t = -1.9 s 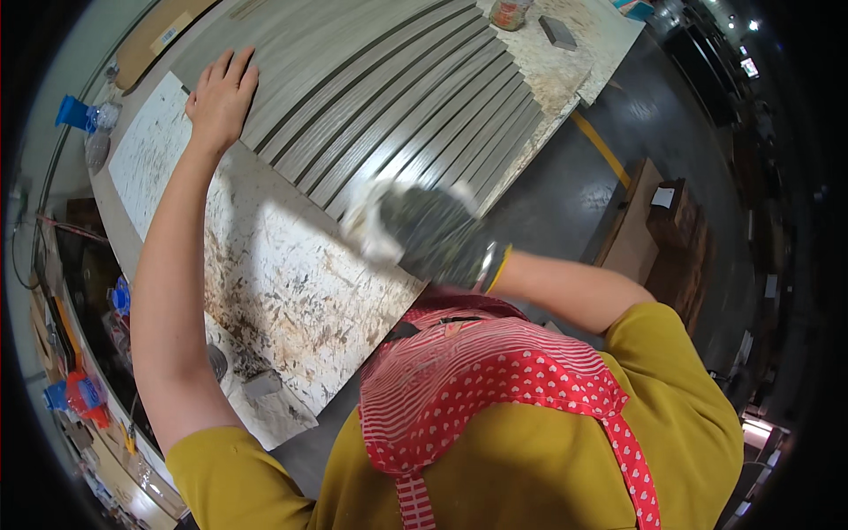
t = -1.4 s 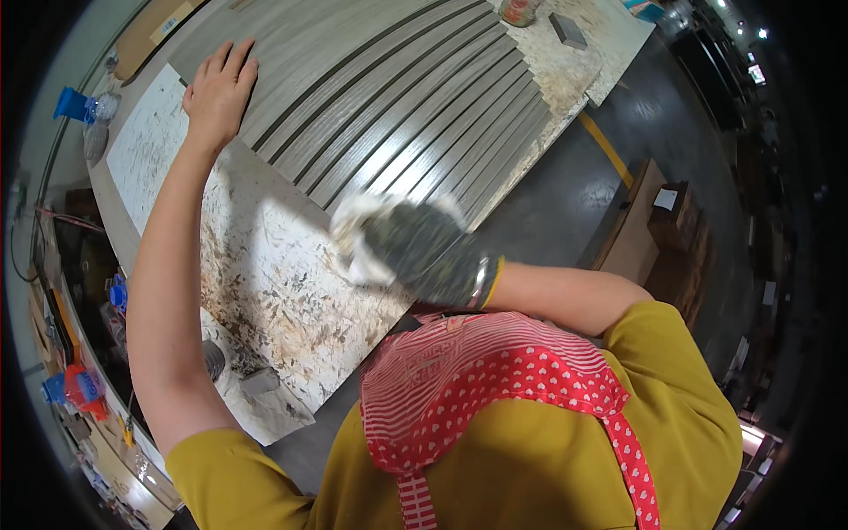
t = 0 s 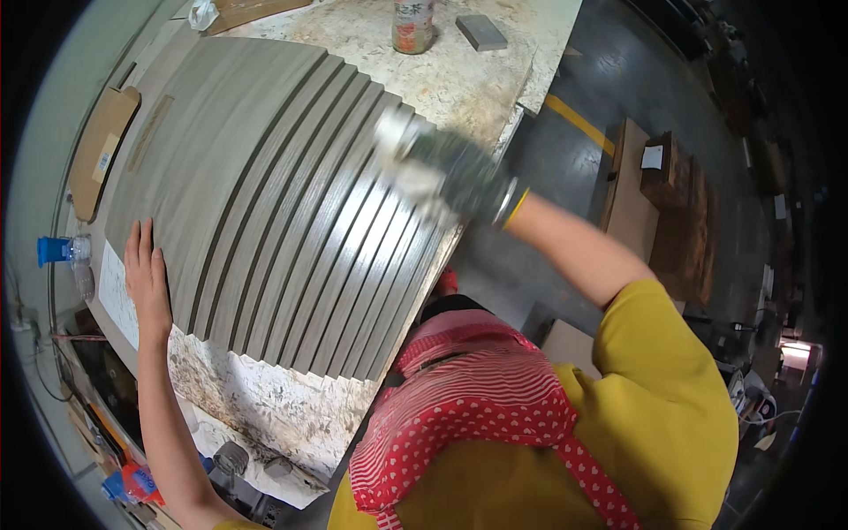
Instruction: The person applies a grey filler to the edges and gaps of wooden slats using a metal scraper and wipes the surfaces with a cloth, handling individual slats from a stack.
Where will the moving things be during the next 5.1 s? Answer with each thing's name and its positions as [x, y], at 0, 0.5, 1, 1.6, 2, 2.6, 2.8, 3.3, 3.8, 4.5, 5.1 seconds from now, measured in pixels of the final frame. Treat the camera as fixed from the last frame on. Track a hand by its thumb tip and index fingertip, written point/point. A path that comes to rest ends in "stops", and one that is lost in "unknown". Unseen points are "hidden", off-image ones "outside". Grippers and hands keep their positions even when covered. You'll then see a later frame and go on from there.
white cloth rag: [405, 156] [407, 165] [451, 92] [401, 229] [454, 120] [372, 282] [344, 413] [295, 395] stops
small grey sanding block: [277, 468] [277, 468] [277, 468] [277, 468] [277, 468] [277, 468] [277, 468] [277, 468] [307, 426] [387, 312] [368, 325]
left hand: [153, 255]/[145, 223] [150, 255]/[144, 223] [148, 258]/[140, 231] [149, 254]/[141, 227] [149, 252]/[141, 225] [156, 227]/[147, 200] [160, 224]/[149, 198] [145, 313]/[134, 284] [189, 469]/[172, 444] [193, 204]/[179, 180] [193, 202]/[182, 177]
right hand: [411, 176]/[404, 164] [419, 175]/[406, 173] [468, 113]/[450, 98] [424, 208]/[410, 195] [466, 166]/[454, 126] [384, 314]/[373, 292] [360, 419]/[356, 401] [294, 436]/[260, 419] [286, 466]/[270, 456] [402, 320]/[385, 287] [390, 335]/[365, 306]

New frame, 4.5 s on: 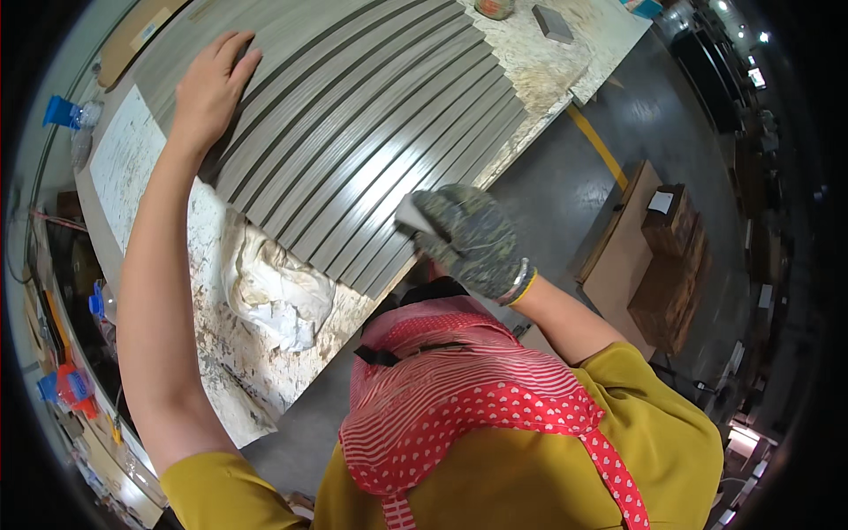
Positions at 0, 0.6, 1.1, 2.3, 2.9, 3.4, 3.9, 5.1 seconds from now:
small grey sanding block: [416, 217] [390, 228] [381, 246] [458, 158] [517, 97] [481, 139] [518, 100] [517, 90]
right hand: [427, 233]/[423, 190] [409, 247]/[393, 206] [391, 262]/[382, 233] [471, 177]/[463, 144] [522, 114]/[526, 82] [494, 149]/[493, 117] [508, 125]/[512, 97] [522, 110]/[521, 81]

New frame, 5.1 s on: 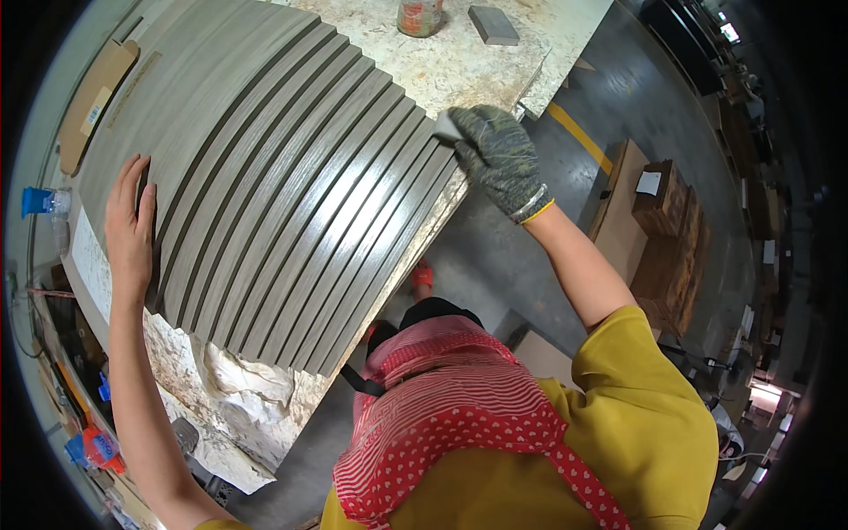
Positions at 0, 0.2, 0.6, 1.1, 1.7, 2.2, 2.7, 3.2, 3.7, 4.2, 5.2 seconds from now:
small grey sanding block: [448, 129] [436, 139] [436, 166] [370, 281] [392, 225] [387, 249] [401, 199] [386, 219] [322, 335] [285, 414] [222, 450]
right hand: [458, 151]/[452, 116] [450, 158]/[442, 126] [441, 186]/[443, 142] [377, 298]/[359, 266] [396, 241]/[393, 209] [396, 259]/[391, 221] [407, 228]/[401, 192] [396, 236]/[388, 198] [341, 352]/[322, 333] [304, 429]/[269, 406] [252, 392]/[238, 376]

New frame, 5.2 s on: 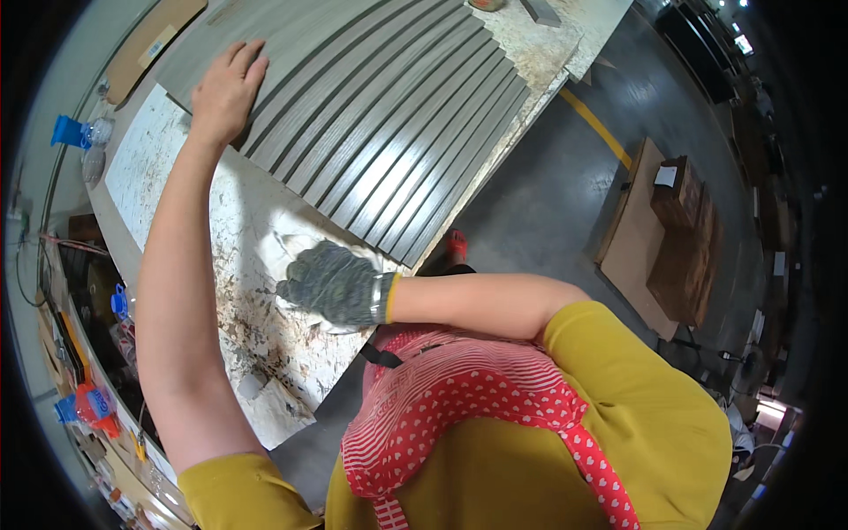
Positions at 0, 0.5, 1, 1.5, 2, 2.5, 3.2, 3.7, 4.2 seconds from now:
white cloth rag: [307, 272] [411, 210] [467, 131] [510, 93] [486, 130] [517, 118] [558, 108] [508, 96] [502, 102]
left hand: [263, 60]/[258, 40] [260, 63]/[257, 43] [255, 66]/[250, 44] [249, 72]/[246, 49] stops
right hand: [306, 305]/[291, 288] [409, 266]/[392, 216] [461, 195]/[462, 125] [504, 112]/[489, 87] [481, 173]/[466, 150] [503, 147]/[490, 122] [558, 97]/[551, 82] [511, 120]/[504, 88] [503, 128]/[489, 106]

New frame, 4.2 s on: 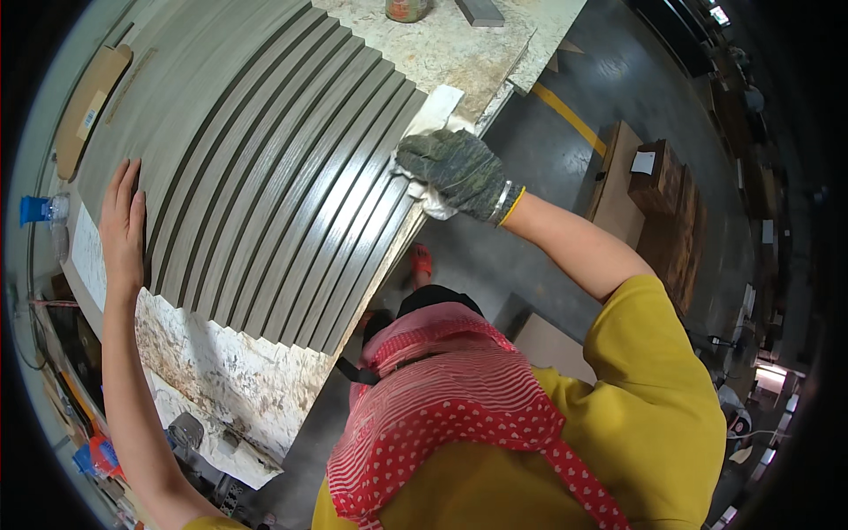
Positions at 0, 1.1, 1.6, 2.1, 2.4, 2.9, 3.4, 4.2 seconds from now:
white cloth rag: [428, 139] [441, 172] [344, 339] [319, 395] [337, 264] [327, 237] [249, 356] [249, 356]
small grey sanding block: [228, 441] [228, 441] [228, 441] [228, 441] [228, 441] [228, 441] [276, 409] [438, 286]
left hand: [137, 191]/[134, 160] [140, 194]/[134, 165] [144, 181]/[138, 153] [145, 177]/[139, 147] [146, 172]/[140, 143] [149, 169]/[143, 142] [161, 173]/[154, 135] [142, 156]/[142, 131]
right hand: [424, 180]/[404, 157] [415, 187]/[403, 162] [344, 347]/[329, 332] [319, 402]/[301, 382] [339, 274]/[343, 237] [333, 274]/[326, 249] [224, 440]/[210, 429] [449, 317]/[429, 282]

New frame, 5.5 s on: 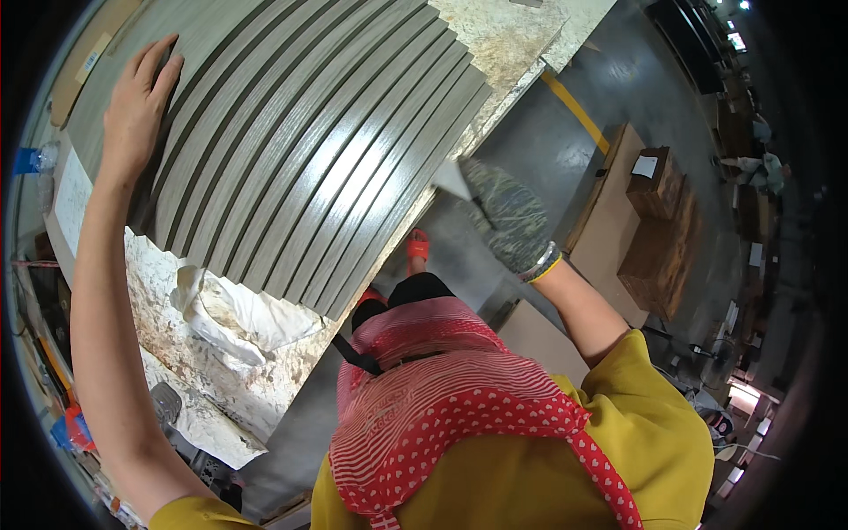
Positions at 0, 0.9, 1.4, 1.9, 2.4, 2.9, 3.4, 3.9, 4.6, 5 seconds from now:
small grey sanding block: [452, 179] [464, 145] [468, 154] [478, 139] [482, 128] [475, 122] [504, 102] [499, 97] [470, 150] [461, 140]
right hand: [464, 202]/[461, 158] [474, 172]/[479, 129] [480, 177]/[484, 133] [489, 159]/[496, 123] [485, 151]/[492, 118] [486, 139]/[494, 115] [511, 117]/[517, 91] [509, 116]/[511, 87] [485, 165]/[472, 134] [478, 163]/[467, 125]

